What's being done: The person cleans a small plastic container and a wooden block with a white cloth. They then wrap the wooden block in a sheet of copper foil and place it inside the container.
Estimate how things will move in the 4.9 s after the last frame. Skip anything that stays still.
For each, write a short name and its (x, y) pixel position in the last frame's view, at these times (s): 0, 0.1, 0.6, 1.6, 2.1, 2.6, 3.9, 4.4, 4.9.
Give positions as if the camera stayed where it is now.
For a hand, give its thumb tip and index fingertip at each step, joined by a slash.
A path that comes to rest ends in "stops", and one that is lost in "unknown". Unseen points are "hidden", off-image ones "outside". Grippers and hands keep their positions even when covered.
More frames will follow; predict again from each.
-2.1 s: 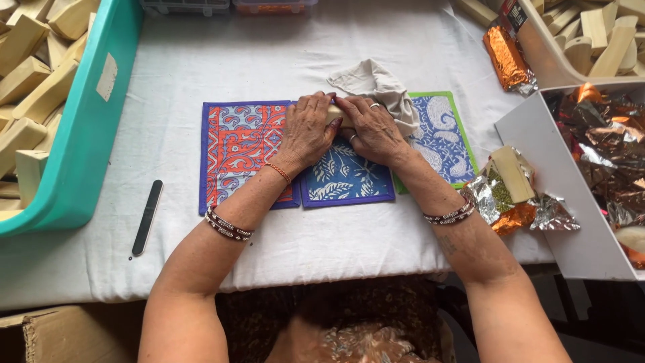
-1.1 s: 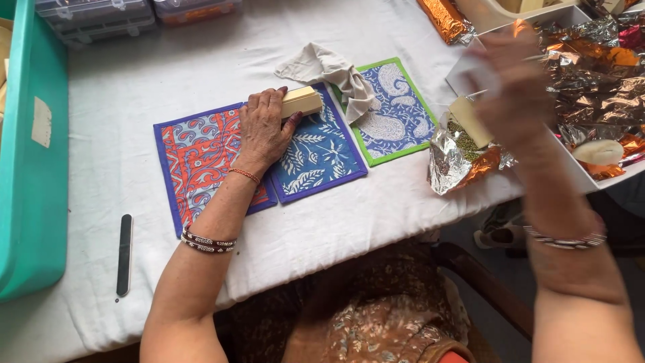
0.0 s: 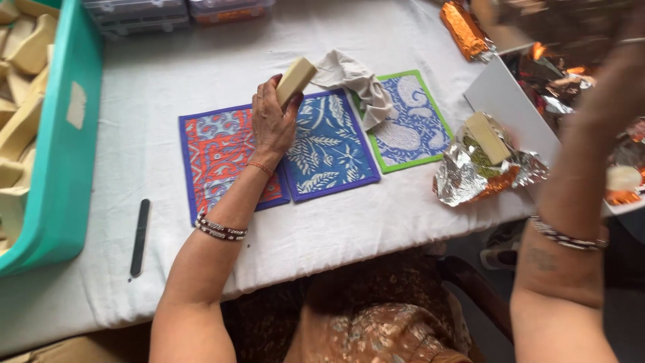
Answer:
pale wooden block: (292, 83) (276, 73) (294, 82) (316, 112) (326, 92) (332, 89) (314, 89) (340, 83) (342, 78)
copper foil sheet: (564, 22) (470, 30) (288, 113) (280, 100) (296, 106) (292, 101) (298, 109) (304, 108) (304, 104)
left hand: (304, 97)/(283, 79) (289, 84)/(271, 73) (295, 91)/(278, 75) (311, 128)/(307, 96) (317, 120)/(289, 95) (319, 129)/(299, 108) (334, 154)/(330, 136) (323, 132)/(316, 138) (316, 164)/(329, 144)
right hand: (605, 16)/(634, 1) (506, 33)/(544, 12) (309, 109)/(310, 99) (309, 126)/(305, 85) (319, 103)/(331, 76) (329, 108)/(338, 76) (315, 103)/(321, 67) (337, 101)/(344, 71) (339, 98)/(347, 67)

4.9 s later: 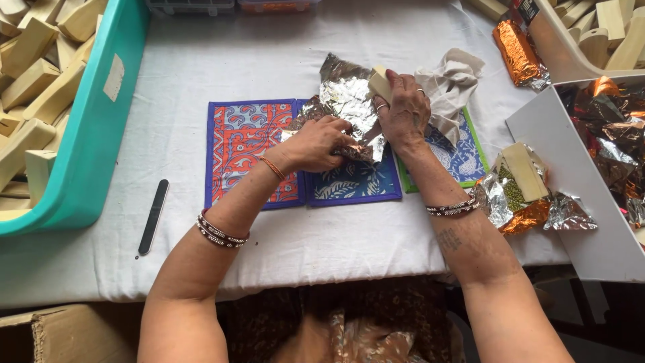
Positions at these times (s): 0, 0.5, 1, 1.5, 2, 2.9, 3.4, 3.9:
pale wooden block: (382, 85) (348, 88) (352, 101) (340, 114) (376, 76) (343, 116) (343, 110) hidden
copper foil sheet: (340, 107) (321, 83) (336, 83) (321, 83) (344, 90) (350, 83) (352, 77) (343, 91)
left hand: (341, 168)/(356, 150) (371, 173)/(372, 135) (353, 137)/(353, 137) (320, 106)/(315, 107) (359, 157)/(367, 135) (330, 146)/(329, 132) (330, 109)/(323, 104) (314, 99)/(309, 91)
right hand: (375, 105)/(388, 74) (349, 104)/(360, 69) (349, 118)/(354, 89) (340, 132)/(335, 101) (365, 89)/(381, 65) (348, 121)/(341, 103) (340, 120)/(342, 103) (349, 119)/(350, 109)

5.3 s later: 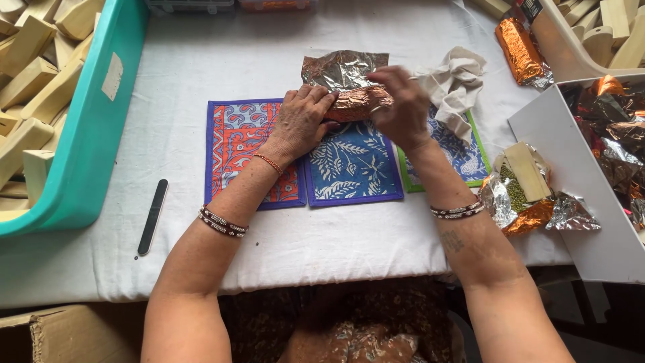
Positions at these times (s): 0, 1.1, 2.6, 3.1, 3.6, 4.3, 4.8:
copper foil sheet: (350, 93) (344, 104) (337, 111) stops
left hand: (335, 127)/(333, 92) (336, 109)/(324, 104) (330, 124)/(330, 99) (335, 113)/(325, 111) (328, 133)/(331, 107) (334, 114)/(333, 100) (329, 110)/(331, 93)
right hand: (377, 85)/(379, 74) (354, 108)/(354, 105) (343, 123)/(348, 102) (349, 104)/(356, 107) (345, 125)/(349, 103) (347, 110)/(345, 100) (344, 125)/(343, 91)

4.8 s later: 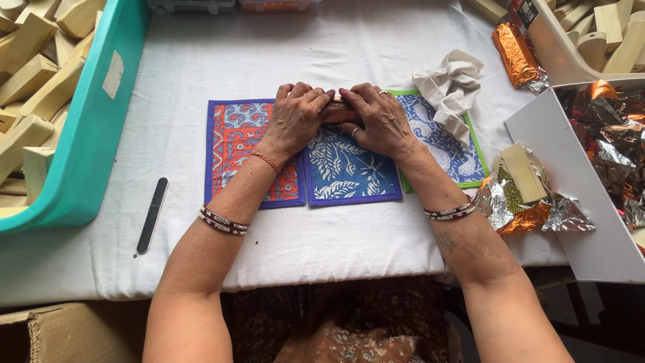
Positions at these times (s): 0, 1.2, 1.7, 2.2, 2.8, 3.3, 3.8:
left hand: (329, 109)/(331, 92) (313, 82)/(322, 75) (289, 68)/(299, 79) (286, 65)/(289, 73) (328, 95)/(327, 88) (330, 95)/(329, 89) (314, 83)/(311, 78)
right hand: (343, 125)/(343, 91) (350, 99)/(330, 111) (354, 98)/(334, 107) (352, 100)/(336, 111) (357, 94)/(336, 106) (356, 95)/(339, 101) (356, 102)/(341, 106)

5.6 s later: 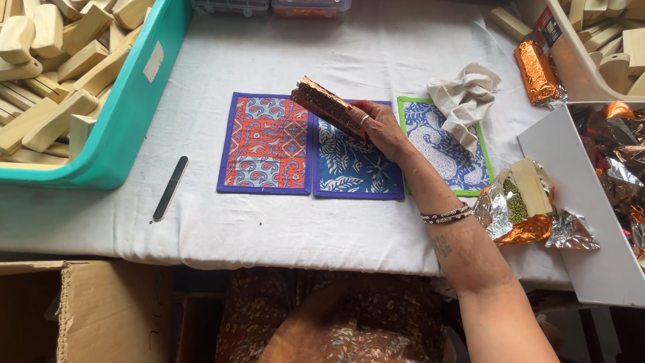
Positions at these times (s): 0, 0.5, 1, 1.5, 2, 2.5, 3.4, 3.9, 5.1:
copper foil sheet: (331, 109) (331, 109) (347, 95) (393, 69) (388, 68) (386, 70) (365, 87) (341, 120) (338, 128)
clear plastic container: hidden hidden (61, 72) (325, 102) (333, 107) stops
right hand: (350, 109)/(342, 108) (351, 108)/(343, 109) (364, 99)/(355, 101) (412, 78)/(402, 79) (407, 75)/(398, 76) (405, 79)/(396, 79) (394, 82)/(388, 78) (358, 107)/(359, 104) (373, 104)/(371, 102)

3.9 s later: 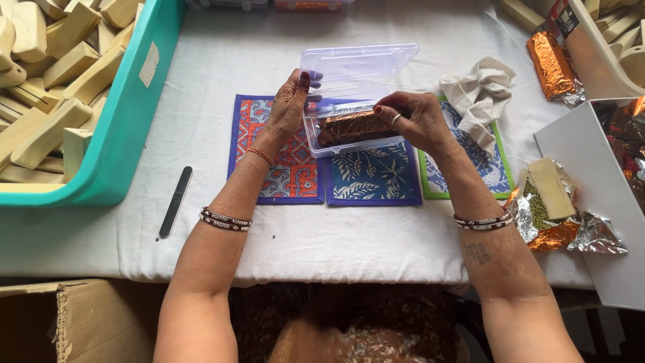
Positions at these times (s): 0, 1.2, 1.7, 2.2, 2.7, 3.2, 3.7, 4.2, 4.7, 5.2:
copper foil sheet: (360, 124) (355, 131) (352, 130) (351, 129) (348, 129) (346, 128) (345, 121) stops
left hand: (305, 75)/(321, 79) (306, 73)/(321, 81) (307, 74)/(320, 82) (309, 74)/(322, 83) (320, 93)/(311, 56) (314, 80)/(309, 86) (322, 138)/(339, 100) (335, 120)/(331, 113) (338, 134)/(338, 114) (337, 128)/(344, 103)
right hand: (379, 110)/(378, 107) (393, 106)/(390, 103) (365, 113)/(373, 114) (347, 140)/(334, 119) (349, 138)/(340, 124) (351, 137)/(342, 126) (356, 135)/(348, 123) (353, 133)/(351, 119) (357, 133)/(356, 116) (364, 118)/(360, 111)

